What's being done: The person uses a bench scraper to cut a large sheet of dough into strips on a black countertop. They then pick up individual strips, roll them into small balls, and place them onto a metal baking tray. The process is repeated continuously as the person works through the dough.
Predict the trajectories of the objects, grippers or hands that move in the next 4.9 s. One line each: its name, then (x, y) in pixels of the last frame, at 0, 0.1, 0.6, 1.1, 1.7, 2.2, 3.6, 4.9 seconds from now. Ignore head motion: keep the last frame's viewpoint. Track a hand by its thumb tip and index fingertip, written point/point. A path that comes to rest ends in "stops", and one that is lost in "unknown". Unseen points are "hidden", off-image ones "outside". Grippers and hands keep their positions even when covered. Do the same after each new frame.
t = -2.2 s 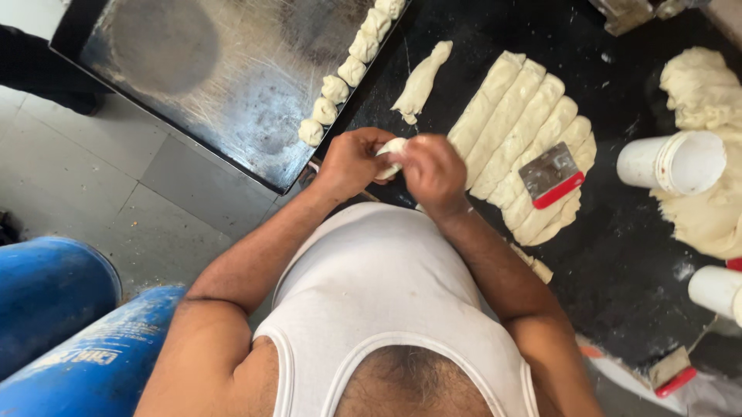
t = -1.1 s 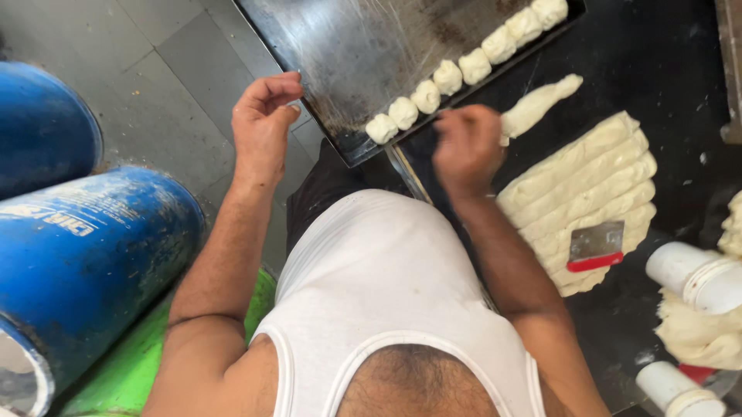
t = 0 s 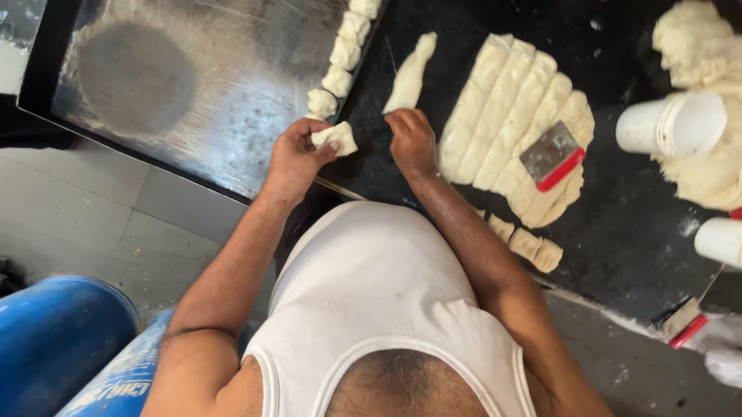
small dough piece: (336, 138) (326, 141) (328, 143) (354, 158) (379, 156) (384, 147) (339, 153) (214, 203)
small dough piece: hidden hidden hidden hidden (461, 227) hidden hidden (423, 225)
thin torn dough strip: (409, 76) (409, 78) (394, 85) (370, 88) stops
left hand: (339, 145)/(333, 130) (327, 147)/(321, 133) (326, 147)/(317, 134) (345, 158)/(349, 140) (374, 163)/(386, 144) (372, 156)/(372, 135) (330, 170)/(341, 157) (348, 175)/(350, 167)
right hand: (395, 121)/(389, 115) (390, 120)/(386, 115) (386, 134)/(383, 130) (366, 159)/(368, 135) (380, 162)/(387, 148) (376, 153)/(384, 150) (343, 167)/(336, 150) (427, 233)/(437, 226)

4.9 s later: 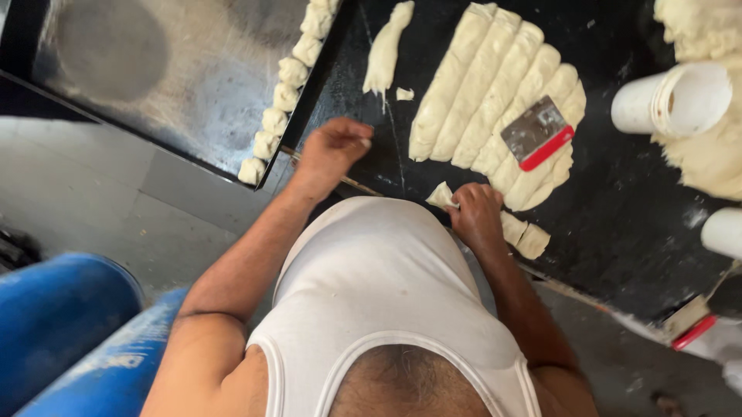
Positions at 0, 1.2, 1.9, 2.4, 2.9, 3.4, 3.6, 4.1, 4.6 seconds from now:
small dough piece: (442, 197) (332, 112) (357, 135) (353, 125) (356, 124) (345, 113) (350, 116) (330, 115) (280, 7)
left hand: (366, 144)/(368, 136) (331, 117)/(330, 103) (349, 125)/(359, 112) (350, 126)/(362, 112) (359, 142)/(347, 94) (346, 130)/(350, 108) (342, 136)/(346, 95) (322, 113)/(331, 99) (210, 120)/(210, 99)
right hand: (446, 204)/(456, 197) (370, 134)/(368, 128) (352, 149)/(359, 134) (348, 131)/(359, 116) (361, 120)/(366, 114) (391, 100)/(381, 97) (372, 99)/(368, 101) (325, 130)/(321, 117) (273, 20)/outside

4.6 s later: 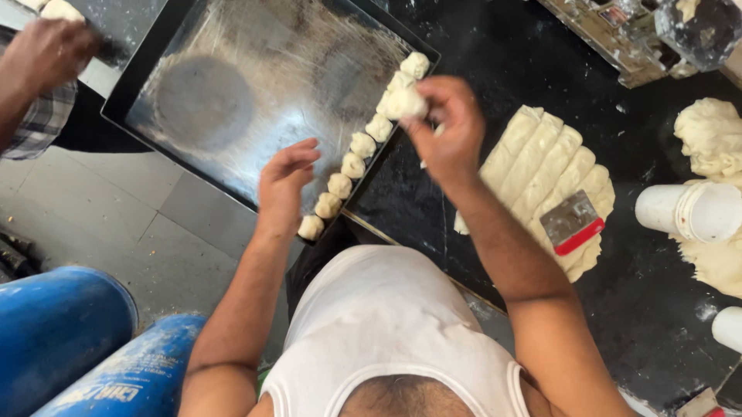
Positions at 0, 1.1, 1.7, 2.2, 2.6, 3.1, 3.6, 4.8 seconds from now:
small dough piece: (405, 104) (434, 70) (434, 70) (434, 70) (434, 70) (434, 70) (434, 70) hidden
small dough piece: hidden (543, 300) (441, 193) (437, 187) (469, 222) (477, 243) (474, 229) (392, 51)
left hand: (309, 176)/(314, 159) (435, 222)/(439, 211) (411, 188)/(411, 174) (409, 185)/(408, 172) (424, 201)/(428, 190) (433, 211)/(442, 197) (442, 217)/(448, 192) (202, 244)/(199, 238)
right hand: (403, 117)/(416, 96) (497, 291)/(507, 287) (468, 192)/(466, 181) (442, 177)/(437, 173) (446, 211)/(452, 189) (444, 233)/(454, 225) (450, 206)/(458, 195) (407, 34)/(411, 32)

